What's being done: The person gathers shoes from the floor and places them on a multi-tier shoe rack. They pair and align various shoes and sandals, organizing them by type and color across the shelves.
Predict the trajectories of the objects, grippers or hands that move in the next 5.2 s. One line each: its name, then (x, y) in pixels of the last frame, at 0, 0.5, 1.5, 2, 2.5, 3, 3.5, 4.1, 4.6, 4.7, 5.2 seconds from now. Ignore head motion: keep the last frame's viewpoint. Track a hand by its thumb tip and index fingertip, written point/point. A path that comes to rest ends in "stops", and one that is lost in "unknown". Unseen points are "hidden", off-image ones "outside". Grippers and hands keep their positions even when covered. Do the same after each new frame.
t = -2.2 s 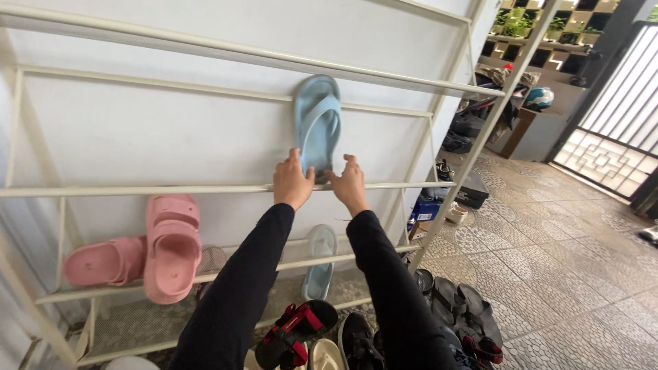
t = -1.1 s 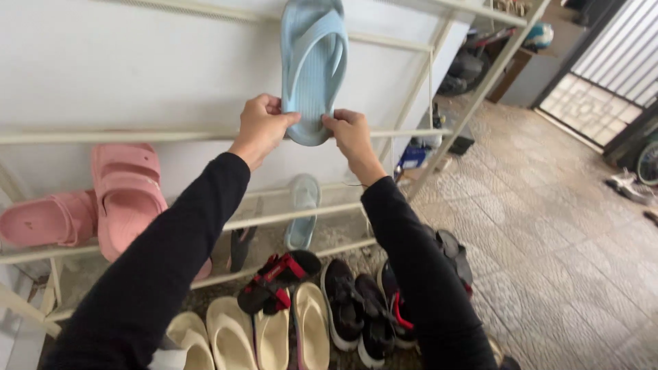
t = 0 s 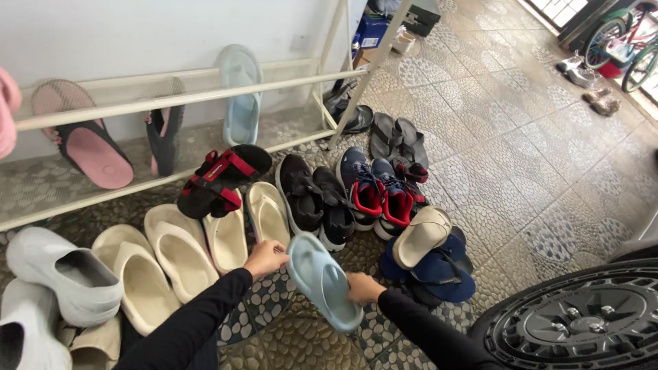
black sandal with red straps: (223, 180) (223, 180) (235, 174) (266, 284) (250, 344) (250, 330) stops
pink flip-flop with black straps: (163, 128) (163, 128) (193, 130) (233, 236) (288, 249) (361, 255) (366, 279) (364, 274) stops
pink flip-flop with black straps: (82, 135) (82, 135) (82, 135) (82, 135) (82, 135) (82, 135) (82, 135) (82, 135) (82, 135) outside outside
left hand: (290, 260)/(286, 252) (278, 207)/(277, 203) (196, 151)/(195, 151) (237, 265)/(237, 253) (290, 278)/(289, 274) (364, 287)/(358, 282) (330, 269)/(330, 264) (183, 179)/(177, 175) (55, 148)/(12, 138) (65, 147)/(24, 143) (62, 157)/(53, 157)
right hand: (344, 296)/(346, 288) (311, 210)/(312, 202) (275, 151)/(276, 152) (297, 234)/(300, 237) (294, 285)/(298, 278) (372, 247)/(380, 242) (359, 250)/(369, 243) (228, 170)/(232, 159) (111, 162)/(122, 142) (97, 169)/(109, 143) (95, 167)/(106, 151)

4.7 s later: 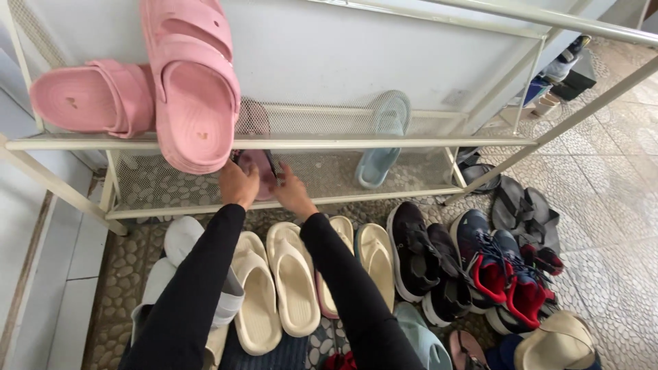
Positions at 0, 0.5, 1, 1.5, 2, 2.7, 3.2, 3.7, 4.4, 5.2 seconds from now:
pink flip-flop with black straps: (255, 150) (266, 159) (310, 293) (329, 355) (333, 358) stops
pink double-strap sandal: (93, 99) (93, 99) (93, 99) (93, 99) (93, 99) (115, 101) (141, 179) (278, 313) (328, 289) (328, 289)
pink double-strap sandal: (192, 84) (192, 84) (192, 84) (192, 84) (192, 84) (220, 84) (278, 129) (343, 273) (357, 277) (357, 277)
left hand: (252, 163)/(226, 152) (251, 172)/(243, 170) (293, 311)/(289, 292) (317, 343)/(317, 335) (304, 314)/(309, 307) (171, 124)/(162, 119) (224, 177)/(197, 184) (323, 279)/(306, 283) (348, 215)/(339, 207) (384, 170)/(385, 153)
right hand: (268, 186)/(279, 164) (275, 189)/(283, 174) (321, 330)/(329, 325) outside (302, 316)/(300, 322) (233, 112)/(248, 94) (301, 167)/(313, 155) (365, 285)/(370, 268) (385, 215)/(385, 205) (403, 164)/(410, 149)

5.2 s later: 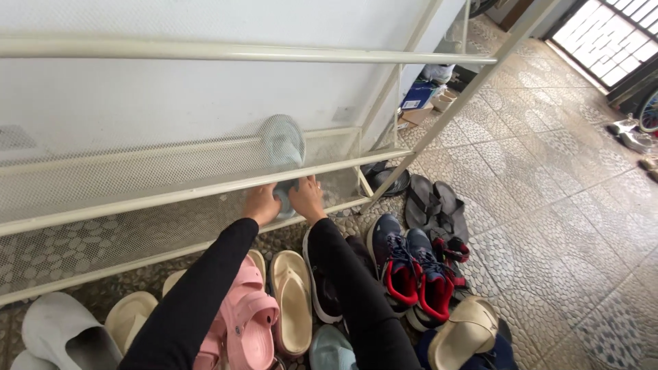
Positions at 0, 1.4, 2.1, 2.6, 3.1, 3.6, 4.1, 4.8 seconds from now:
light blue flip-flop: (285, 162) (307, 302) stops
left hand: (278, 195)/(279, 177) (260, 196)/(246, 171) (238, 185)/(220, 154) (241, 184)/(229, 140) (246, 184)/(234, 138) (247, 183)/(232, 146) (247, 184)/(232, 144) (193, 257)/(190, 235)
right hand: (290, 189)/(298, 172) (327, 193)/(336, 189) (313, 152)/(315, 155) (374, 128)/(374, 144) (385, 134)/(396, 114) (332, 154)/(339, 154) (401, 149)/(434, 101) (295, 289)/(290, 272)

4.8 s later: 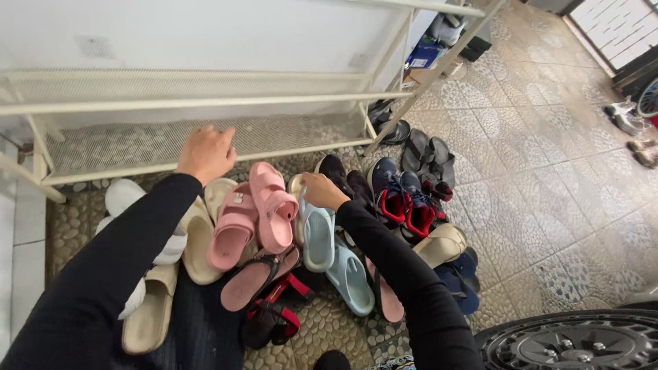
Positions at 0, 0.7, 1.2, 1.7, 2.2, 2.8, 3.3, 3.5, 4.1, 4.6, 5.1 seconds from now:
light blue flip-flop: (351, 280) (347, 275) (340, 275) (353, 237) (322, 195) (315, 172) (298, 176) (285, 184) (284, 173) (315, 126) (320, 93)
light blue flip-flop: (318, 231) (313, 220) (309, 211) (305, 148) (324, 142) (353, 152) (338, 166) (326, 181) (333, 170) (348, 119) (350, 97)
left hand: (233, 152)/(230, 137) (307, 229)/(291, 209) (311, 217)/(301, 216) (314, 170)/(307, 163) (313, 178)/(323, 172) (293, 170)/(293, 161) (297, 185)/(292, 167) (282, 181)/(276, 168) (284, 170)/(274, 157) (311, 133)/(304, 119) (319, 113)/(313, 103)
right hand: (305, 195)/(302, 183) (338, 259)/(346, 260) (347, 253)/(349, 256) (364, 221)/(350, 211) (329, 175)/(331, 163) (340, 169)/(338, 172) (318, 162)/(329, 168) (321, 170)/(327, 173) (330, 151)/(330, 157) (345, 118)/(342, 123) (347, 100)/(343, 109)

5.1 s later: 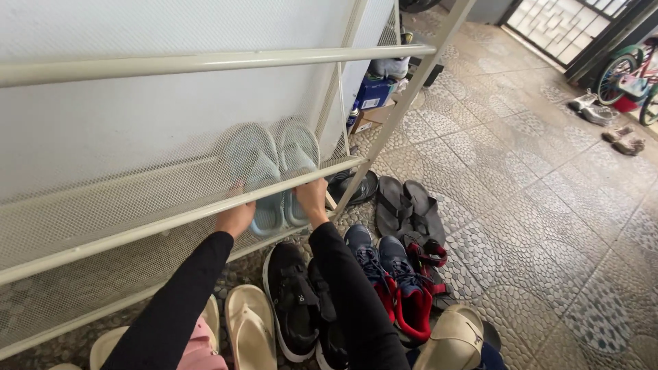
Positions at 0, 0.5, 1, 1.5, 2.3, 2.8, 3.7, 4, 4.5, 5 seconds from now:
black flip-flop: (337, 165) (337, 165) (337, 165) (337, 165) (337, 165) (337, 165) (392, 185) (363, 193) (295, 228) (210, 262)
black flip-flop: (355, 188) (355, 188) (355, 188) (355, 188) (355, 188) (362, 187) (409, 216) (408, 222) (329, 303) (258, 300)
left hand: (258, 206)/(249, 192) (259, 209)/(251, 191) (262, 214)/(242, 189) (333, 239)/(331, 235) (325, 245)/(337, 233) (330, 246)/(341, 234) (341, 239)/(341, 236) (354, 235)/(343, 211) (289, 287)/(280, 266) (230, 315)/(216, 305)
right hand: (295, 177)/(292, 189) (297, 177)/(296, 188) (290, 181)/(292, 181) (365, 211)/(361, 209) (364, 185)/(364, 179) (354, 180)/(349, 170) (408, 195)/(401, 190) (387, 217)/(381, 216) (313, 269)/(290, 262) (232, 285)/(269, 257)

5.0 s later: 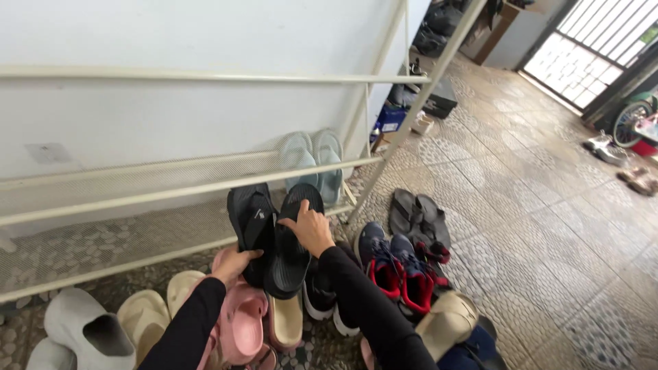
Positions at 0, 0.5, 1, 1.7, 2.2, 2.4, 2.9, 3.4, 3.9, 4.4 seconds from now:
black flip-flop: (252, 228) (230, 190) (231, 170) (227, 169) (221, 173) stops
black flip-flop: (294, 239) (279, 191) (271, 160) (269, 166) (265, 165) stops
left hand: (271, 253)/(258, 251) (241, 210)/(225, 201) (241, 194)/(229, 189) (225, 199)/(210, 193) (220, 205)/(205, 197) (220, 205)/(205, 197) (221, 206)/(211, 203) (223, 205)/(203, 185) (219, 204)/(201, 185) (218, 208)/(191, 186)
right hand: (278, 222)/(305, 210) (293, 188)/(293, 171) (285, 167)/(285, 153) (288, 188)/(292, 175) (282, 182)/(286, 181) (282, 182)/(285, 180) (279, 186)/(289, 173) (271, 202)/(284, 177) (272, 198)/(281, 178) (280, 214)/(284, 191)

